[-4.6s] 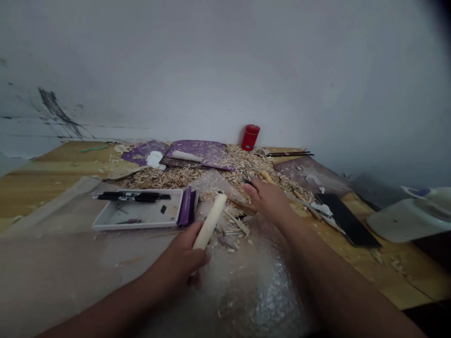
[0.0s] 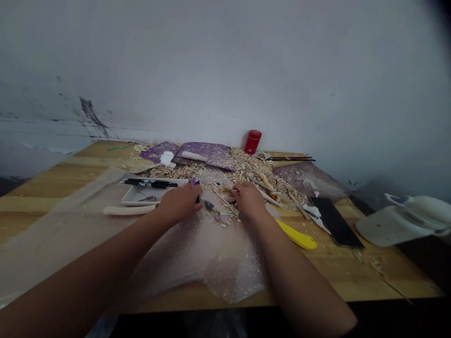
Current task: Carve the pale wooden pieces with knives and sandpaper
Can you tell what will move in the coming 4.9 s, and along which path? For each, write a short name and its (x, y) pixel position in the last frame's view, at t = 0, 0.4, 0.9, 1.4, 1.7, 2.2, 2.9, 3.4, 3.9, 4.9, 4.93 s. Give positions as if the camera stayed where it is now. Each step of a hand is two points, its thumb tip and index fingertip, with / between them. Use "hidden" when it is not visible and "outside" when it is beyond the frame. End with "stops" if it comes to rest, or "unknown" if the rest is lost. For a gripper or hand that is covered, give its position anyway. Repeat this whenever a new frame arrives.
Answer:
folded purple sandpaper: (195, 185) (195, 188) (164, 184) stops
small dark gray sandpaper scrap: (209, 206) (209, 206) (209, 206) (209, 210) (191, 196) (184, 194) (174, 193) stops
wooden-handled carving gouge: (231, 199) (235, 195) (250, 184) (238, 191) (235, 191) (213, 211) (217, 211) (211, 227) (222, 209) (212, 216) (214, 214)
left hand: (201, 203)/(197, 194) (187, 198)/(189, 196) (189, 207)/(195, 201) (206, 212)/(209, 209) (194, 199)/(192, 195) (188, 195)/(187, 192) (202, 225)/(200, 223) (201, 225)/(201, 224) (205, 230)/(201, 222) (207, 226)/(204, 222) (208, 226)/(204, 221)
right hand: (235, 191)/(234, 191) (239, 195)/(236, 191) (244, 179)/(243, 179) (232, 186)/(235, 190) (227, 189)/(229, 195) (204, 213)/(209, 219) (209, 213)/(212, 219) (200, 232)/(204, 232) (214, 208)/(217, 214) (202, 221)/(211, 223) (203, 218)/(212, 221)

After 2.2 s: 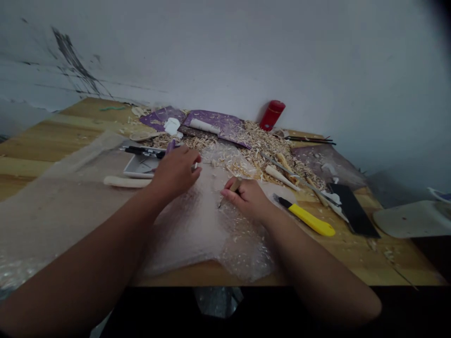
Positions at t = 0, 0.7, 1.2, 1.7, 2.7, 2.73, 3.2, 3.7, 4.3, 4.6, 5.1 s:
small dark gray sandpaper scrap: (195, 169) (183, 166) stops
wooden-handled carving gouge: (231, 191) (237, 192) (229, 208) (244, 189) (230, 196) (233, 194) (234, 194) (229, 196) (242, 190) (237, 192) (240, 189)
left hand: (201, 170)/(199, 166) (215, 203)/(212, 202) (214, 204)/(213, 202) (219, 209)/(213, 200) (221, 205)/(216, 200) stops
right hand: (222, 192)/(226, 199) (229, 193)/(230, 199) (217, 212)/(220, 212) (235, 187)/(237, 194) (219, 201)/(227, 203) (221, 197)/(229, 201) (223, 198)/(231, 201) (219, 200)/(225, 199) (231, 190)/(240, 197) stops

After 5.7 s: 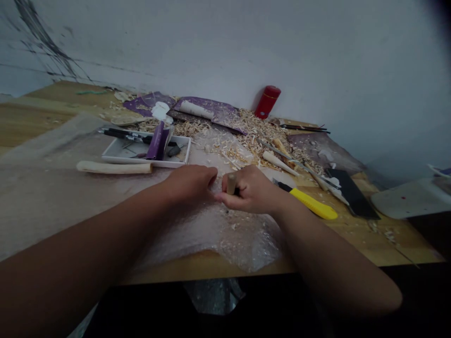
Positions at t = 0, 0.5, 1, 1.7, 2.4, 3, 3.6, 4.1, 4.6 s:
wooden-handled carving gouge: (231, 188) (231, 186) (233, 189) (231, 185) (269, 146) (284, 142) (229, 186) (229, 183) (227, 186)
left hand: (218, 195)/(210, 186) (217, 196)/(210, 187) (220, 199)/(210, 186) (218, 196)/(210, 186) (224, 217)/(232, 213) (216, 219)/(230, 214) (207, 213)/(210, 204) (208, 213)/(212, 204) (209, 216)/(214, 204)
right hand: (219, 198)/(231, 202) (218, 199)/(230, 201) (223, 204)/(238, 204) (220, 198)/(228, 200) (268, 135)/(263, 146) (282, 131)/(277, 141) (222, 189)/(228, 190) (221, 182)/(228, 182) (220, 186)/(227, 185)

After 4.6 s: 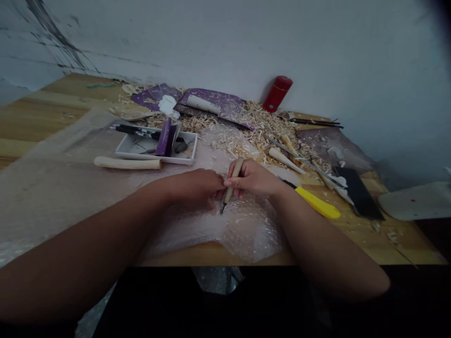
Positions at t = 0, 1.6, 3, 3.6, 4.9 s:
wooden-handled carving gouge: (232, 184) (231, 182) hidden (245, 147) hidden

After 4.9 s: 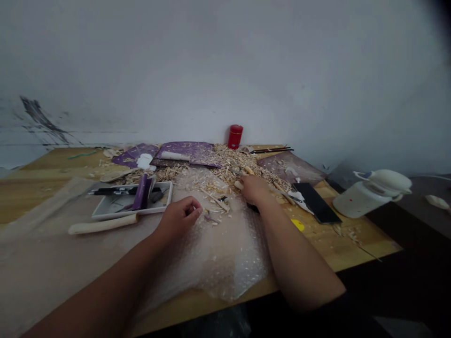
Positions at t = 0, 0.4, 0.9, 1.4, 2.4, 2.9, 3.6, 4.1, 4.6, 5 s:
wooden-handled carving gouge: hidden (221, 180) (205, 183) (202, 190) (199, 198) (198, 206) (195, 205) (195, 206) (192, 207) (192, 204)
pale tapered wooden scoop: (243, 188) (215, 194) (186, 198) (177, 195) (171, 194) stops
left hand: (201, 209)/(199, 212) (199, 201)/(198, 194) (197, 197)/(202, 196) (193, 195)/(188, 194) (187, 197)/(182, 199) (186, 205)/(181, 206) (184, 203)/(180, 203) (187, 204)/(180, 207) stops
right hand: (245, 188)/(242, 185) (216, 187)/(213, 180) (202, 201)/(196, 192) (205, 199)/(198, 184) (206, 205)/(195, 193) (206, 212)/(192, 197) (201, 211)/(187, 198) (204, 212)/(189, 198) (200, 215)/(185, 200) (202, 212)/(187, 198)

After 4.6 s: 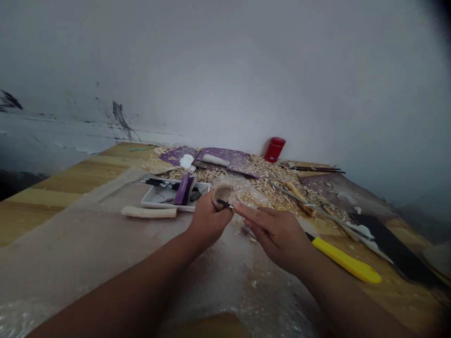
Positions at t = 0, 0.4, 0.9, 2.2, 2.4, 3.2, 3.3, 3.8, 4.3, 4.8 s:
wooden-handled carving gouge: (240, 212) (241, 209) (246, 210) (248, 213) (250, 214) (245, 212) (243, 212) (249, 216) (244, 213) (242, 214)
left hand: (232, 208)/(225, 209) (234, 207)/(227, 209) (232, 202)/(230, 205) (234, 212)/(226, 212) (242, 213)/(230, 212) (237, 200)/(228, 211) (236, 199)/(226, 212) (242, 210)/(227, 215) (238, 203)/(228, 212) (239, 201)/(230, 211)
right hand: (250, 224)/(234, 202) (251, 220)/(236, 201) (258, 220)/(242, 204) (262, 221)/(245, 208) (262, 221)/(246, 210) (253, 223)/(238, 209) (251, 223)/(236, 209) (261, 224)/(243, 211) (255, 224)/(239, 211) (248, 223)/(234, 210)

